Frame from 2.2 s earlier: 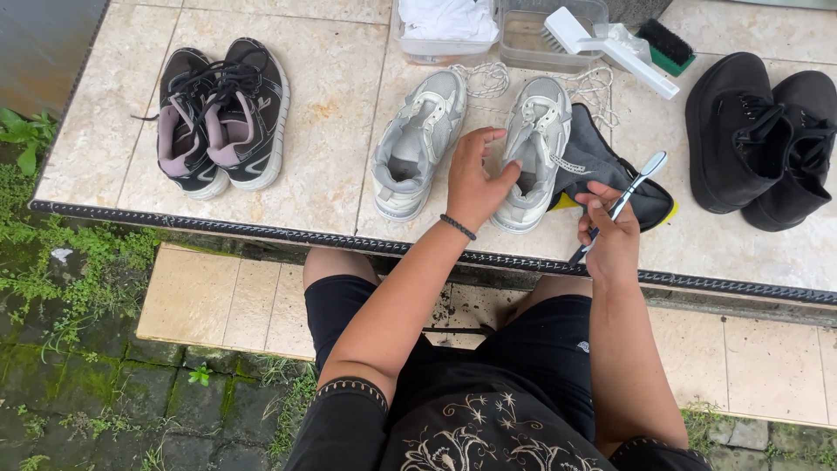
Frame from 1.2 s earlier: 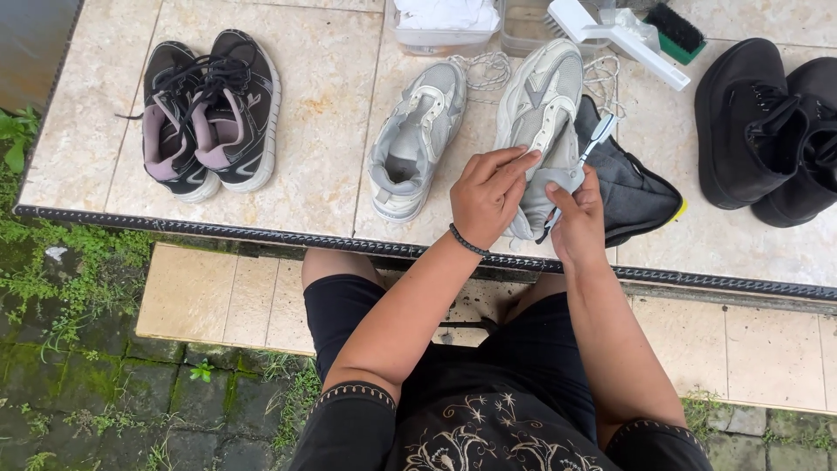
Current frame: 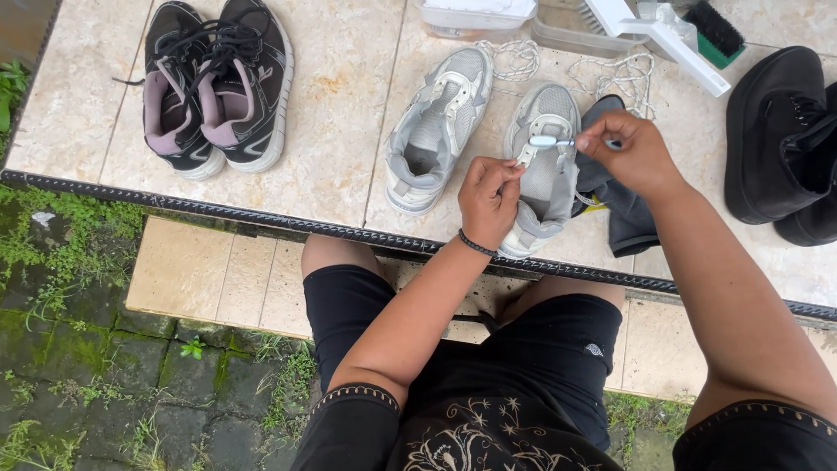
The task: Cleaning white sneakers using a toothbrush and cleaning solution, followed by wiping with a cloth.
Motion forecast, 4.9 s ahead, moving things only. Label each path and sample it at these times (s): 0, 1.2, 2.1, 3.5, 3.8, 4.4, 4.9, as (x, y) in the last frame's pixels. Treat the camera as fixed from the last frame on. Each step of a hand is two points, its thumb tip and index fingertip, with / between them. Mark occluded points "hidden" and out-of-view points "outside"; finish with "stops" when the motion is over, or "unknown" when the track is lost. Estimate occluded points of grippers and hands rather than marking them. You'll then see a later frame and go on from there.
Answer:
white and dark blue toothbrush: (581, 143) (594, 125) (576, 139) (572, 152) (579, 144) (574, 142) (563, 155)
left hand: (513, 169)/(524, 173) (513, 170)/(517, 176) (512, 168)/(517, 174) (509, 171)/(511, 177) (508, 170)/(508, 177) (510, 170)/(506, 180) (511, 169)/(506, 169)
right hand: (579, 139)/(582, 138) (600, 135)/(594, 122) (581, 143)/(575, 131) (579, 162)/(574, 146) (585, 153)/(582, 137) (583, 153)/(579, 139) (571, 177)/(568, 149)

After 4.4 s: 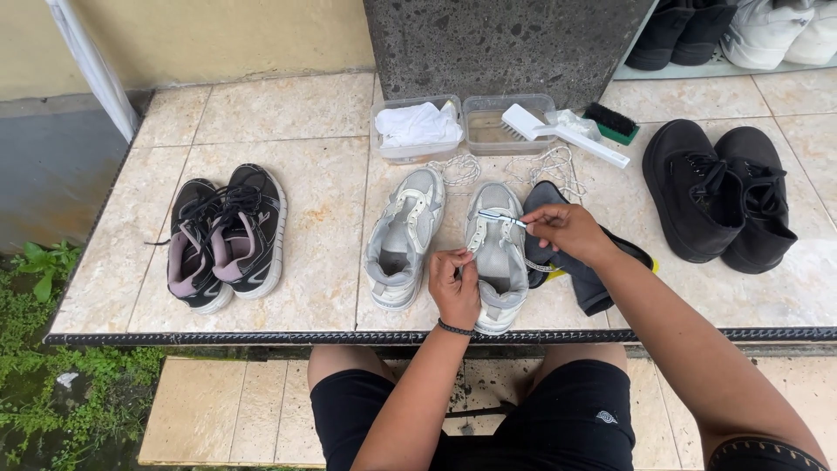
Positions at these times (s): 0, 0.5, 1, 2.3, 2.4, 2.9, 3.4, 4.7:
white and dark blue toothbrush: (521, 224) (516, 235) (524, 237) (531, 196) (532, 189) (555, 161) (561, 177) (546, 183)
white and grey sneaker: (496, 254) (498, 255) (498, 254) (493, 224) (493, 223) (496, 225) (507, 223) (509, 210)
left hand: (469, 257)/(468, 265) (468, 256)/(464, 256) (471, 254)/(470, 249) (490, 217)/(474, 192) (495, 218)/(471, 188) (488, 227)/(472, 179) (488, 223)/(476, 187) (490, 202)/(485, 211)
right hand: (530, 231)/(524, 221) (527, 252)/(519, 230) (531, 252)/(527, 231) (558, 215)/(555, 194) (564, 201)/(564, 191) (597, 138)/(578, 143) (596, 152)/(583, 158) (574, 159)/(571, 167)

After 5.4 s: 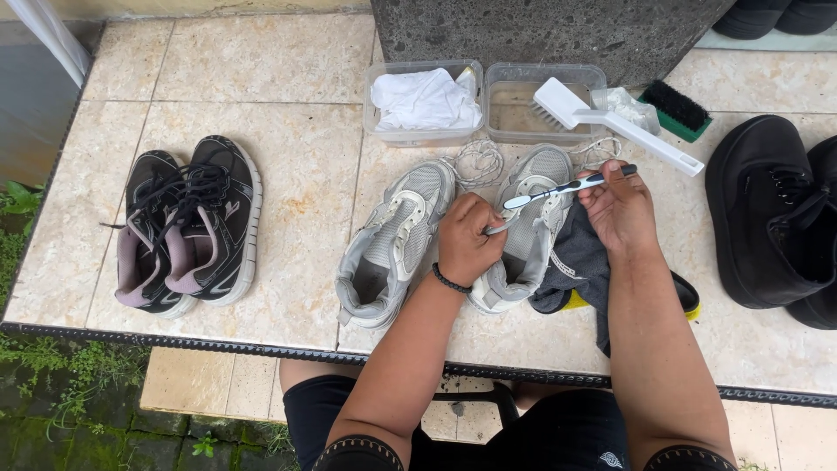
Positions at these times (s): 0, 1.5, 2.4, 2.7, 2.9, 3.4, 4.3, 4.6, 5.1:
white and dark blue toothbrush: (570, 187) (589, 178) (566, 186) (571, 186) (586, 182) (588, 182) (574, 184) (570, 186) (583, 180)
left hand: (503, 214)/(493, 229) (496, 218)/(485, 231) (493, 228)/(485, 235) (494, 228)/(483, 236) (491, 228)/(481, 235) (494, 222)/(480, 236) stops
right hand: (611, 161)/(604, 172) (635, 160)/(628, 167) (609, 167)/(603, 170) (613, 167)/(609, 170) (631, 163)/(622, 170) (634, 164)/(626, 170) (618, 165)/(613, 171) (613, 164)/(608, 172) (629, 160)/(623, 167)

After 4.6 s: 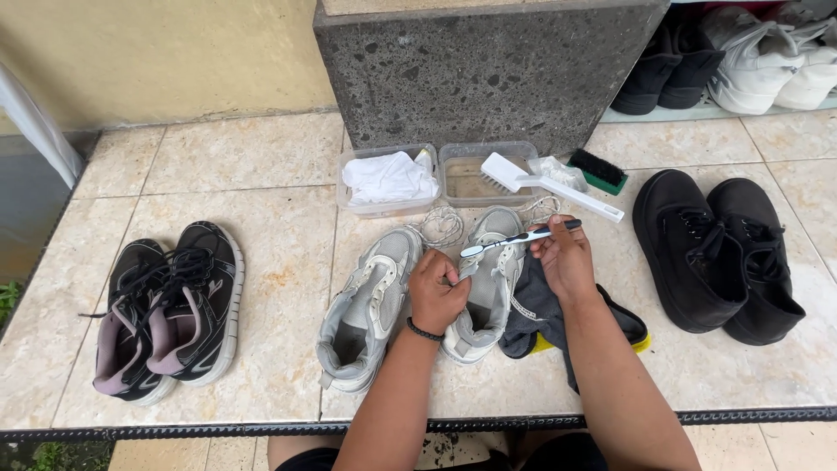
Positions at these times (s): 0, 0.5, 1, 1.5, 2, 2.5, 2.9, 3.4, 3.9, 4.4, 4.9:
white and dark blue toothbrush: (522, 238) (532, 233) (540, 230) (526, 233) (531, 232) (544, 229) (542, 230) (536, 233) (522, 238) (525, 237) (532, 232)
right hand: (553, 217)/(550, 223) (565, 213)/(562, 219) (575, 211)/(571, 218) (559, 213)/(556, 221) (567, 212)/(562, 220) (580, 211)/(575, 218) (579, 211)/(575, 218) (572, 214)/(568, 220) (555, 217)/(552, 224) (559, 214)/(555, 221) (567, 213)/(564, 218)

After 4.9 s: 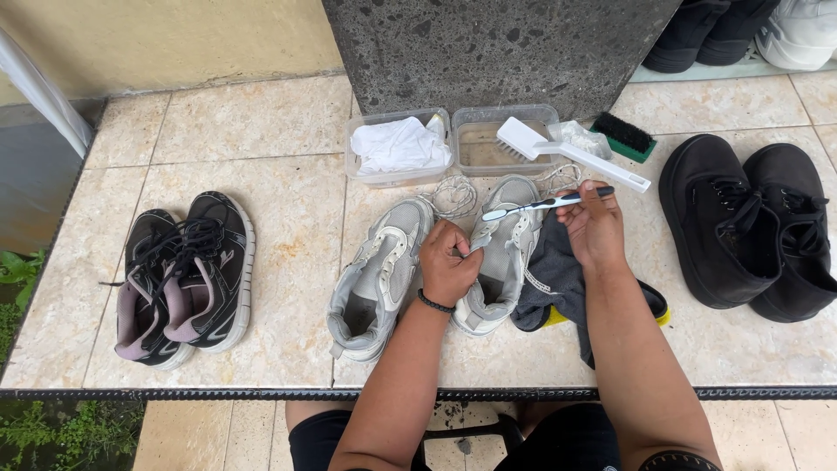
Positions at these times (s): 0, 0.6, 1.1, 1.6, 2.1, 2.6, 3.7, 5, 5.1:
right hand: (587, 182)/(583, 188) (598, 182)/(594, 191) (586, 184)/(583, 192) (577, 186)/(573, 194) (571, 185)/(566, 194) (574, 184)/(568, 193) (605, 179)/(597, 187) (598, 181)/(590, 189) (599, 181)/(591, 190)

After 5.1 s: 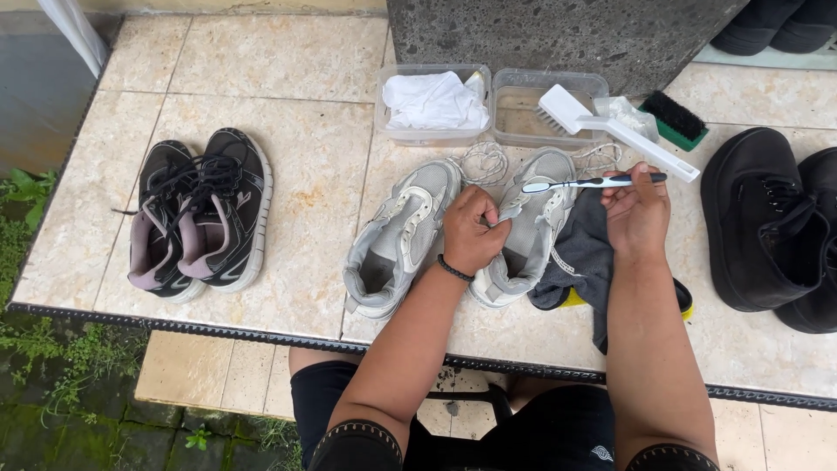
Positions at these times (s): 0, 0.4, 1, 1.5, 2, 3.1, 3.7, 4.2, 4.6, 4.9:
white and dark blue toothbrush: (595, 182) (602, 179) (587, 181) (605, 171) (603, 179) (605, 184) (616, 181) (600, 182) (585, 188) (599, 185)
left hand: (501, 214)/(488, 226) (501, 214)/(489, 226) (501, 215)/(488, 227) (499, 215)/(487, 225) (500, 215)/(488, 226) (507, 208)/(493, 199) (499, 208)/(490, 201) (502, 209)/(492, 202) (492, 198)/(489, 196) (493, 194)/(492, 189)
right hand: (644, 165)/(633, 173) (654, 164)/(642, 173) (638, 166)/(628, 172) (659, 165)/(649, 169) (661, 168)/(647, 173) (666, 173)/(652, 178) (657, 173)/(660, 175) (639, 176)/(644, 178) (626, 178)/(628, 179) (639, 178)/(643, 179)

